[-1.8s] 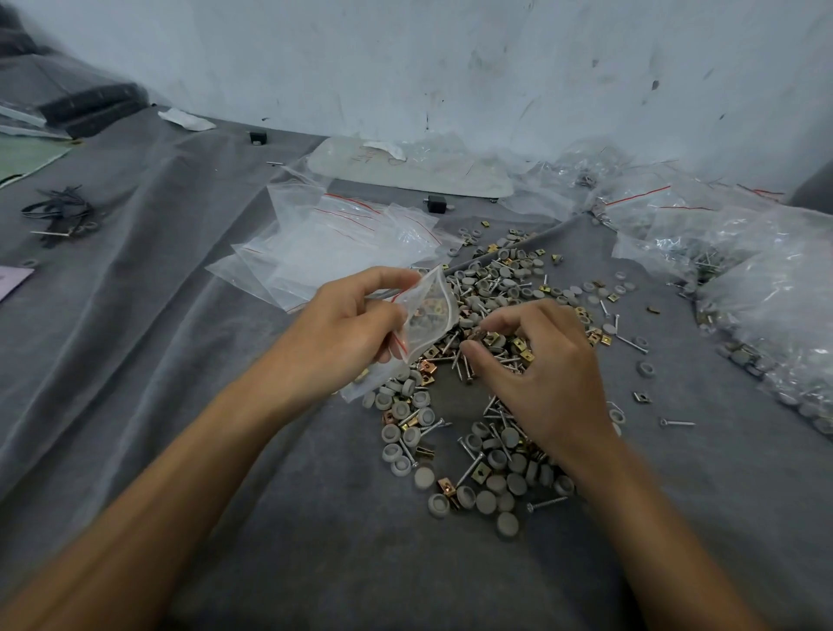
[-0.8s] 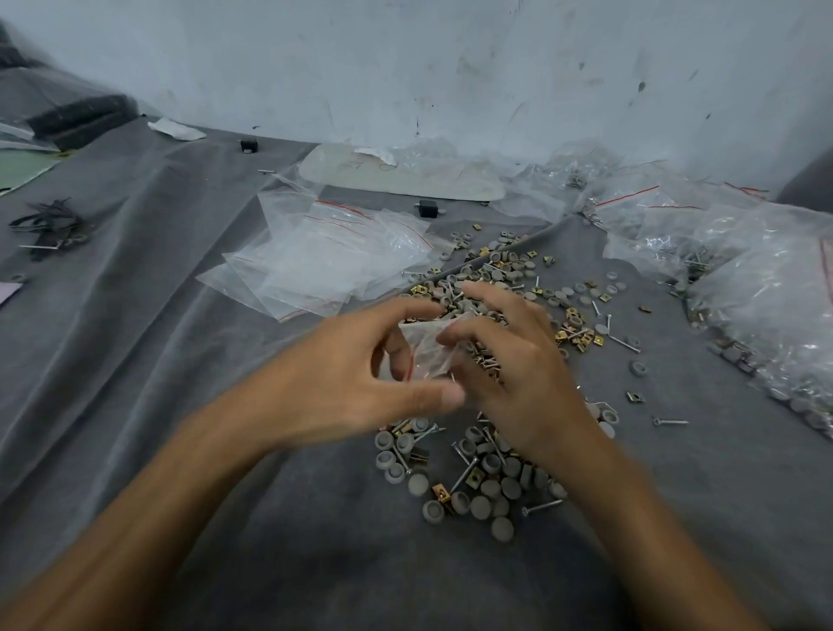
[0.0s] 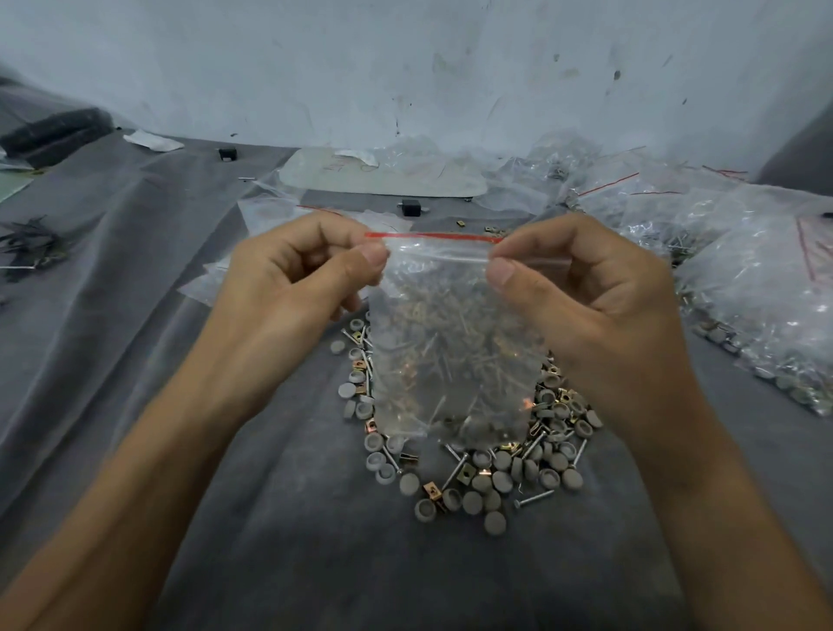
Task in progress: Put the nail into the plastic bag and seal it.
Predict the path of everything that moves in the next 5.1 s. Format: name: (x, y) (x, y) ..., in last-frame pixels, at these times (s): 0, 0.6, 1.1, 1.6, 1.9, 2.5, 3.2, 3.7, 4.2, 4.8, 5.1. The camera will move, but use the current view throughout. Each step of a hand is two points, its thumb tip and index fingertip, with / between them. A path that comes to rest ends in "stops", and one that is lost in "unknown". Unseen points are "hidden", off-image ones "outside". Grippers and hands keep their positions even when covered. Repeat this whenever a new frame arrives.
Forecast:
clear zip bag with red strip: (449, 338) (463, 359) (457, 361) (462, 358) (470, 329) (451, 326) (530, 306) outside hidden hidden hidden
clear zip bag with red strip: hidden hidden hidden hidden hidden hidden hidden hidden (323, 275) (388, 256) (468, 301)
left hand: (384, 254)/(381, 265) (460, 305)/(467, 308) (468, 303)/(474, 299) (461, 268)/(470, 260) (427, 251)/(431, 241) (384, 244)/(387, 244) unknown
right hand: (492, 260)/(499, 252) (477, 312)/(480, 309) (476, 307)/(487, 307) (513, 295)/(523, 298) (545, 269)/(551, 277) (561, 288)/(558, 294) (605, 252)/(588, 264) (796, 312)/outside (489, 337)/(481, 335) (494, 318)/(455, 336) (547, 285)/(473, 320)

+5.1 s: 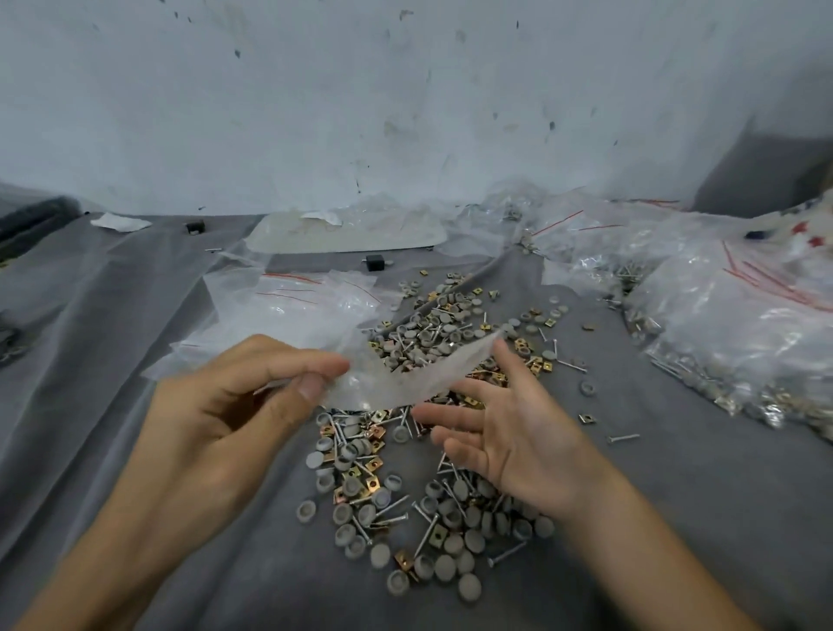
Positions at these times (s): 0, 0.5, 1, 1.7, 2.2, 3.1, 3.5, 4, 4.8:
clear zip bag with red strip: (404, 373) (389, 410) (370, 395) (361, 393) (292, 362) (342, 408) (353, 418) (321, 381) (330, 386)
left hand: (328, 385)/(347, 371) (347, 389)/(343, 372) (408, 435)/(400, 428) (403, 463)/(428, 416) (262, 346)/(280, 323) (328, 379)/(336, 366) (342, 390)/(362, 389) (293, 360)/(311, 352) (300, 365)/(317, 356)
right hand: (492, 337)/(432, 374) (450, 378)/(437, 362) (399, 423)/(398, 374) (417, 411)/(379, 398) (372, 457)/(375, 428) (413, 408)/(409, 407) (378, 405)/(371, 393) (311, 501)/(325, 469) (355, 496)/(350, 482)

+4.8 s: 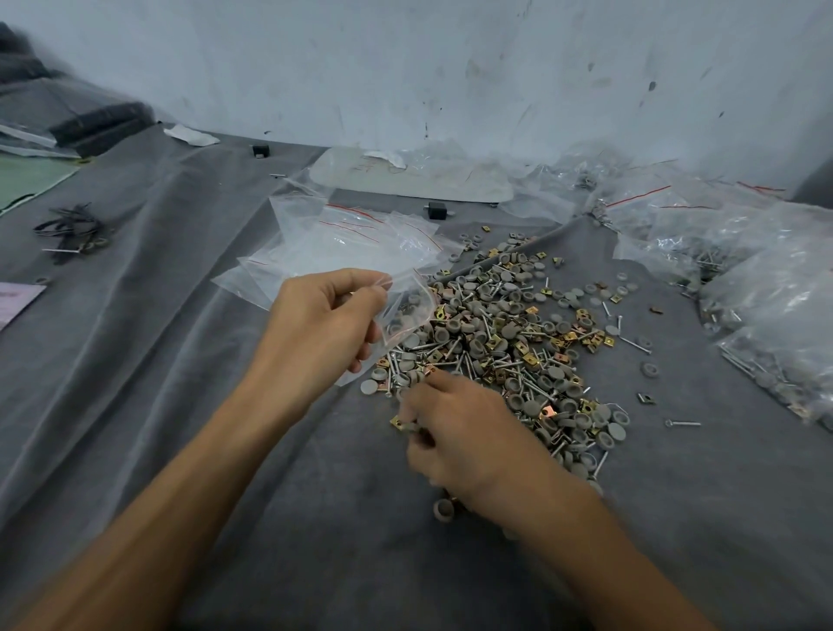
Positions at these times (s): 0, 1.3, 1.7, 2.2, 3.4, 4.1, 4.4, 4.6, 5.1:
clear zip bag with red strip: (401, 316) (419, 328) (418, 328) (423, 333) (430, 341) (414, 325) (414, 324) (415, 324) (419, 331)
grey round caps: hidden (439, 487) (436, 480) (429, 464) (468, 330) hidden hidden hidden hidden
brass square clips: hidden (407, 424) (407, 424) (407, 424) (407, 424) (406, 424) (407, 423) (404, 423) (430, 421)
left hand: (375, 291)/(393, 284) (396, 307)/(414, 300) (395, 307)/(412, 299) (400, 311)/(417, 303) (408, 321)/(426, 312) (389, 304)/(406, 297) (389, 303)/(406, 296) (390, 304)/(407, 295) (393, 312)/(412, 300)
right hand: (410, 425)/(404, 412) (433, 435)/(437, 413) (429, 511)/(418, 471) (433, 478)/(410, 464) (470, 337)/(473, 323) (378, 418)/(415, 396) (404, 415)/(417, 407) (400, 415)/(406, 403) (422, 415)/(428, 418)

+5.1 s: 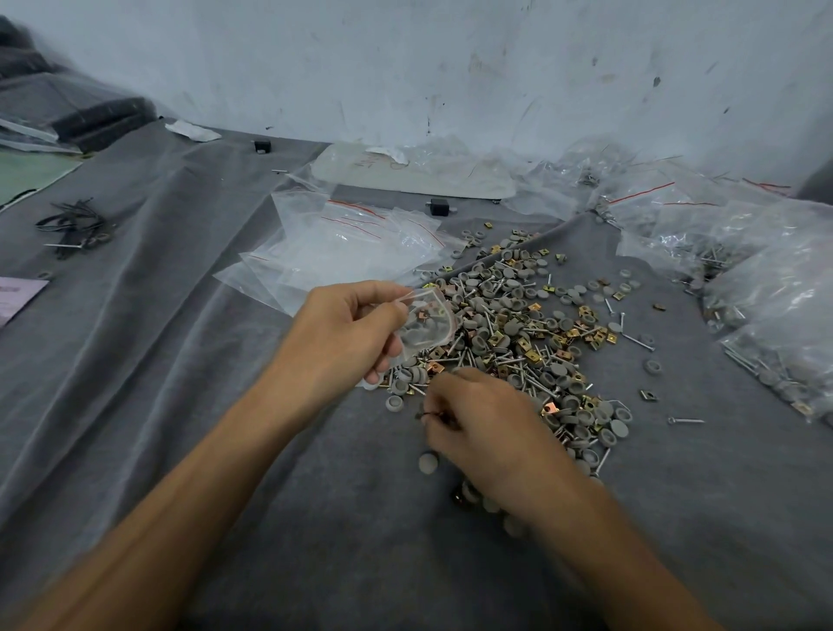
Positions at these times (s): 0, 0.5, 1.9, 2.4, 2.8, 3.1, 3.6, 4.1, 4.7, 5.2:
clear zip bag with red strip: (422, 327) (436, 357) (421, 326) (425, 331) (440, 357) (439, 355) (431, 336) (431, 336) (433, 345) (290, 293)
brass square clips: (432, 416) (464, 344) hidden hidden hidden hidden hidden hidden hidden hidden
left hand: (396, 308)/(415, 296) (429, 333)/(447, 328) (391, 309)/(410, 294) (400, 314)/(420, 303) (428, 335)/(445, 328) (428, 334)/(446, 329) (405, 318)/(424, 310) (405, 319)/(424, 305) (413, 319)/(432, 315) (240, 271)/(238, 262)
right hand: (425, 411)/(430, 414) (457, 352)/(458, 344) (431, 391)/(430, 377) (448, 383)/(448, 378) (468, 335)/(469, 336) (463, 340)/(455, 326) (457, 367)/(454, 363) (435, 400)/(431, 387) (464, 334)/(463, 316) (468, 362)/(457, 356)

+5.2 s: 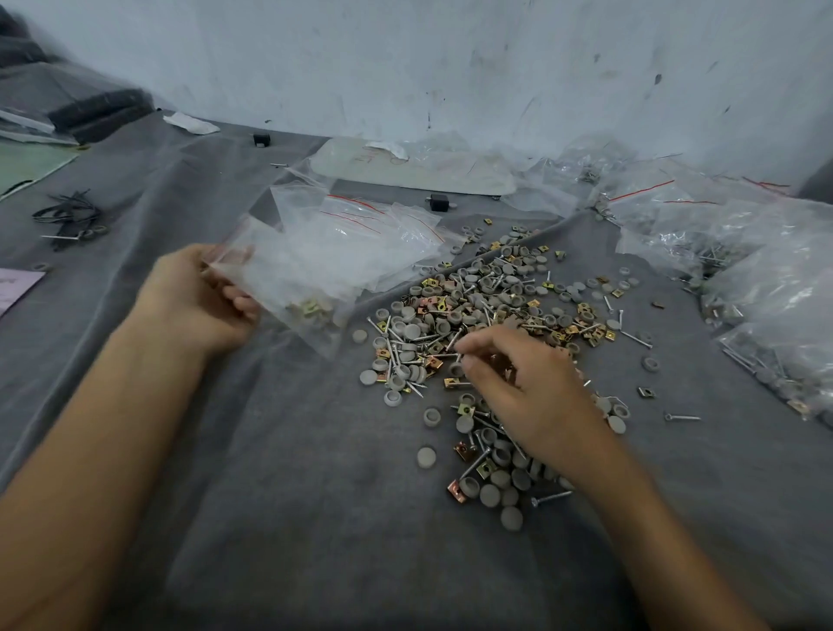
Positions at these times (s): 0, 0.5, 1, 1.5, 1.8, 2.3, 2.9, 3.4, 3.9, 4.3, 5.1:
clear zip bag with red strip: (289, 286) (290, 280) (353, 304) (370, 314) (374, 318) (421, 312) (442, 332) (426, 316) (426, 316) (427, 316) (441, 331)
silver nail: hidden hidden hidden hidden hidden (509, 353) (484, 299) hidden hidden hidden hidden
small bunch of silver nails: hidden hidden hidden hidden hidden hidden hidden hidden hidden (508, 370) (554, 301)
left hand: (239, 264)/(237, 255) (251, 249)/(242, 245) (334, 240)/(349, 241) (352, 254)/(373, 257) (360, 260)/(385, 265) (390, 292)/(420, 296) (418, 307)/(442, 309) (398, 294)/(422, 294) (396, 295)/(421, 296) (396, 295)/(421, 294) (414, 311)/(436, 309)
right hand: (467, 358)/(456, 351) (434, 379)/(424, 366) (378, 344)/(403, 337) (406, 367)/(429, 347) (425, 356)/(457, 357) (496, 346)/(505, 350) (499, 299)/(488, 291) (485, 380)/(501, 351) (505, 387)/(512, 364) (507, 373)/(515, 369) (555, 300)/(547, 285)

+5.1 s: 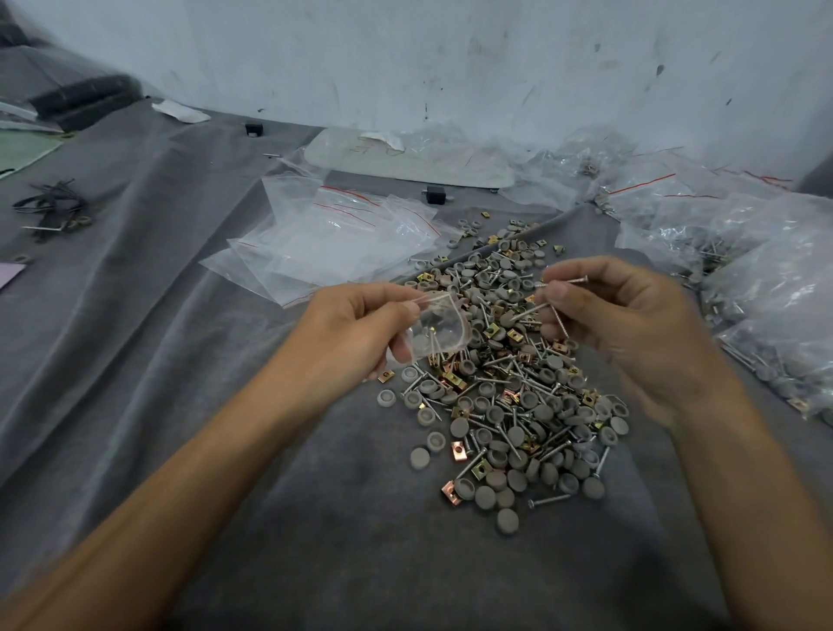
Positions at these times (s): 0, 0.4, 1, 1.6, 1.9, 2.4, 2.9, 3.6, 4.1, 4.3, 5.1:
small bunch of silver nails: (553, 297) (481, 309) (461, 308) (444, 303) hidden hidden hidden hidden hidden hidden hidden
left hand: (408, 307)/(431, 305) (423, 315)/(444, 314) (423, 311)/(447, 312) (416, 308)/(437, 307) (405, 298)/(424, 296) (406, 299)/(425, 298) (409, 304)/(430, 303) (416, 307)/(438, 308) stops
right hand: (554, 296)/(546, 280) (472, 311)/(470, 298) (459, 318)/(453, 308) (468, 322)/(466, 292) (489, 337)/(485, 335) (494, 381)/(476, 368) (498, 337)/(492, 335) (463, 321)/(460, 279) (513, 342)/(507, 337) (505, 370)/(493, 347) (502, 312)/(500, 304)

